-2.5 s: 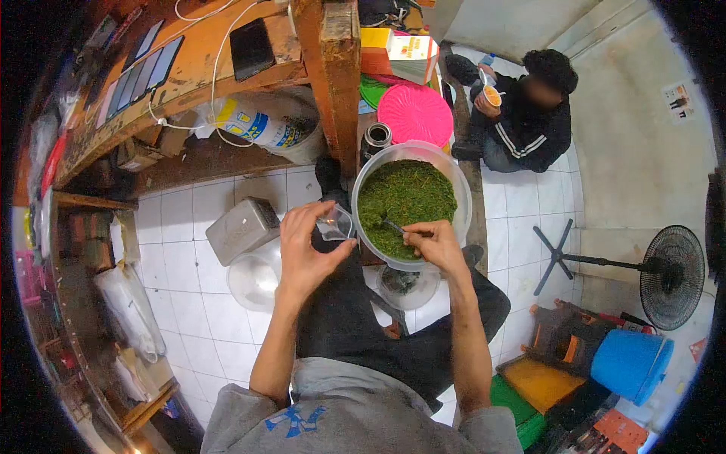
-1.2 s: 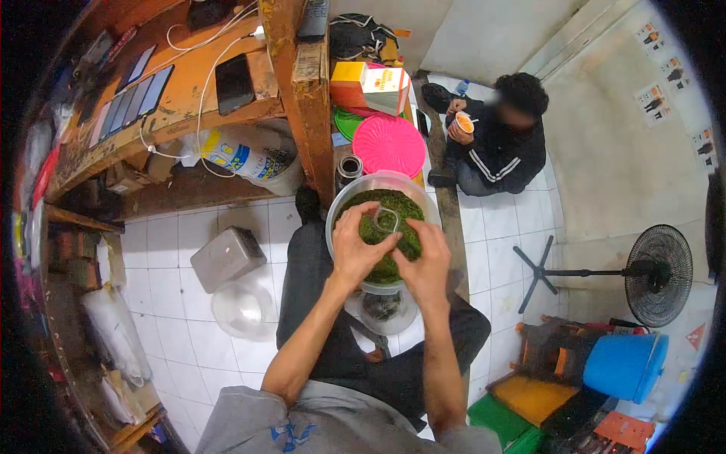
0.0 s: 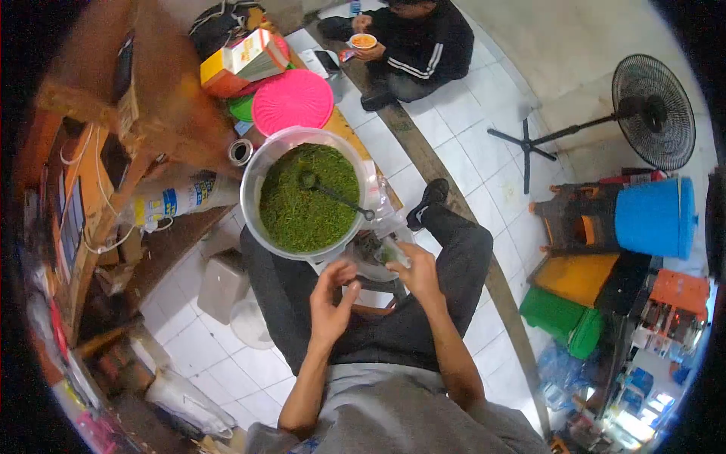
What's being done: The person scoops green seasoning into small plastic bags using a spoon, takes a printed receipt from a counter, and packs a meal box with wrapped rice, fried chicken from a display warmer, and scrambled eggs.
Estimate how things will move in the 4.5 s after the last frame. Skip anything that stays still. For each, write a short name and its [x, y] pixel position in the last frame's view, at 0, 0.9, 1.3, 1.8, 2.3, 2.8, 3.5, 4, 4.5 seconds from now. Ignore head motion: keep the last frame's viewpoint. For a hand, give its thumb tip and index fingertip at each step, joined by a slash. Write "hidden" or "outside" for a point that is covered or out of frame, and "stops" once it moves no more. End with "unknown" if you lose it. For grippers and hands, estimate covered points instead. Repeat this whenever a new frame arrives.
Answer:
small clear plastic bag: hidden [380, 190] [383, 217] [377, 223] [385, 225] [386, 237] [389, 244] [390, 247] [387, 251]
left hand: [358, 285]/[347, 260] [360, 292]/[357, 280] [378, 255]/[380, 250] [361, 215]/[367, 217] [374, 212]/[375, 214] [386, 231]/[383, 234] [387, 243]/[387, 247] [387, 241]/[385, 248] [388, 245]/[390, 255]
right hand: [397, 257]/[399, 246] [383, 193]/[383, 188] [383, 199]/[384, 205] [386, 209]/[387, 214] [389, 218]/[389, 218] [393, 240]/[392, 226] [398, 244]/[395, 239] [394, 243]/[395, 244] [395, 244]/[394, 245]

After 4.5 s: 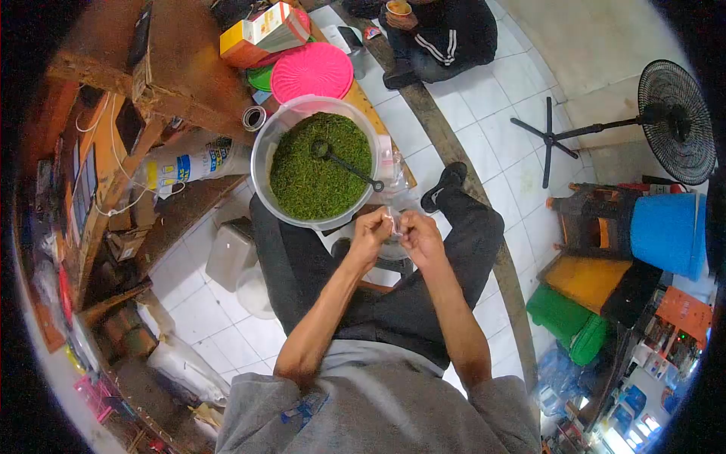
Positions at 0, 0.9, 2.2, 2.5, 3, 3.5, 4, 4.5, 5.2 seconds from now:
black long-handled spoon: [345, 166] [345, 166] [334, 158] [325, 179] [311, 189] [346, 162] [362, 156] [355, 168] [346, 184]
small clear plastic bag: [394, 225] [397, 226] [262, 245] [236, 245] [227, 227] [271, 168] [286, 164] [283, 161] [331, 216]
left hand: [395, 219]/[396, 229] [386, 226]/[380, 217] [281, 262]/[249, 228] [253, 255]/[223, 229] [243, 236]/[215, 212] [286, 179]/[260, 152] [301, 176]/[274, 150] [294, 178]/[255, 142] [326, 201]/[325, 202]
right hand: [403, 219]/[402, 219] [409, 217]/[412, 209] [339, 167]/[341, 164] [330, 182]/[331, 181] [308, 196]/[308, 193] [335, 182]/[334, 165] [351, 181]/[350, 166] [301, 163]/[298, 157] [335, 208]/[337, 190]

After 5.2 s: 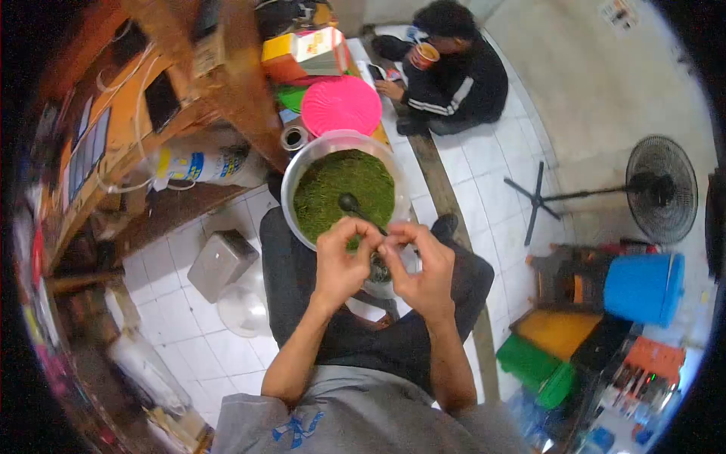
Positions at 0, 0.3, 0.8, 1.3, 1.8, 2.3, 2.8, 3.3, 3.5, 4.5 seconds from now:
small clear plastic bag: [380, 252] [409, 289] hidden hidden hidden hidden hidden hidden hidden hidden
small clear plastic bag: hidden hidden hidden [415, 248] [383, 267] [380, 275] [387, 287] [390, 284] [393, 277] [375, 280]
left hand: [373, 238]/[372, 238] [395, 295]/[394, 276] [372, 296]/[366, 285] [407, 261]/[409, 258] [382, 276]/[385, 276] [381, 281]/[384, 285] [385, 283]/[385, 289] [385, 282]/[379, 285] [387, 287]/[379, 290] [375, 302]/[369, 263]
right hand: [390, 246]/[397, 231] [418, 283]/[425, 275] [402, 214]/[406, 212] [429, 245]/[433, 239] [409, 219]/[415, 214] [393, 281]/[396, 271] [393, 292]/[391, 281] [398, 284]/[399, 281] [410, 274]/[412, 268] [382, 272]/[380, 259]

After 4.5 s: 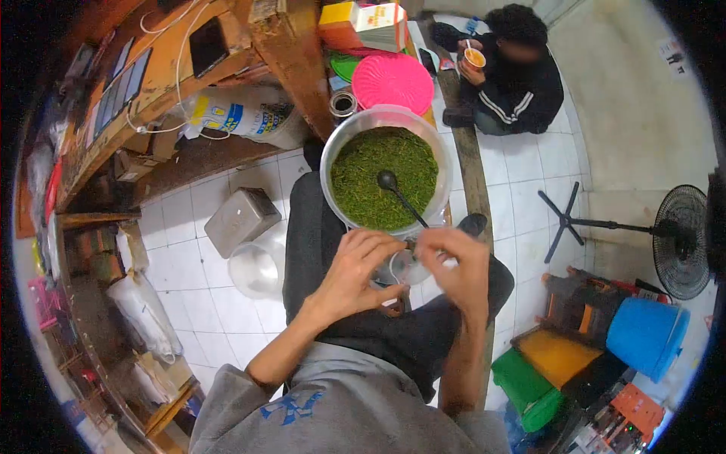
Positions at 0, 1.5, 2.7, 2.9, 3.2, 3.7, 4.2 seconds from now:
black long-handled spoon: [405, 202] [422, 184] [418, 191] stops
small clear plastic bag: [406, 266] [387, 164] [402, 190] [405, 205] [423, 264] hidden hidden
left hand: [400, 289]/[404, 247] [395, 181]/[377, 147] [398, 179]/[398, 179] [403, 191]/[399, 192] [416, 259]/[414, 254] [397, 280]/[395, 263] [406, 284]/[407, 271]
right hand: [415, 259]/[416, 245] [433, 206]/[432, 189] [423, 191]/[431, 175] [419, 202]/[430, 183] [433, 266]/[443, 254] [440, 215]/[448, 211] [435, 213]/[440, 210]

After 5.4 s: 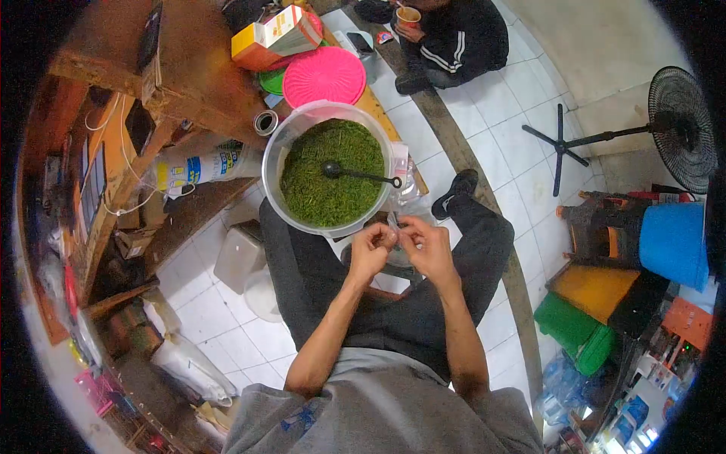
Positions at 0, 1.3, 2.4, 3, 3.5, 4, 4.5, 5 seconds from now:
black long-handled spoon: [358, 175] [358, 175] [320, 197] [349, 165] [355, 169] [361, 173] stops
small clear plastic bag: [394, 225] [372, 266] [248, 225] [309, 168] [299, 169] [314, 179] [388, 247] hidden
left hand: [394, 234]/[395, 239] [380, 283]/[372, 242] [267, 231]/[238, 209] [321, 179]/[292, 159] [318, 177]/[287, 157] [307, 174]/[312, 172] [382, 244]/[385, 242] [363, 258]/[354, 240]
right hand: [402, 236]/[401, 221] [381, 272]/[380, 254] [329, 203]/[327, 206] [356, 191]/[350, 172] [310, 181]/[303, 167] [332, 179]/[328, 167] [396, 246]/[400, 232] [402, 180]/[403, 173]

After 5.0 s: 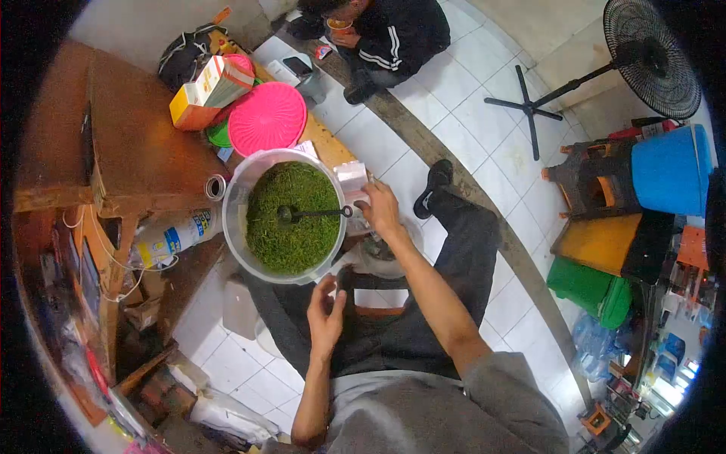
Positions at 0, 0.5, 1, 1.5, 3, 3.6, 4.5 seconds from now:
small clear plastic bag: hidden hidden [372, 218] [371, 222] [382, 271] [360, 285] [349, 276]
left hand: [342, 293]/[330, 277] [358, 296]/[348, 278] [362, 237]/[365, 231] [357, 230]/[356, 228] [366, 274]/[373, 274] [364, 287]/[365, 285] [337, 289]/[306, 258]
right hand: [364, 201]/[364, 194] [363, 194]/[358, 192] [370, 215]/[372, 213] [376, 224]/[376, 211] [403, 256]/[401, 257] [366, 295]/[364, 273] [364, 277]/[366, 258]

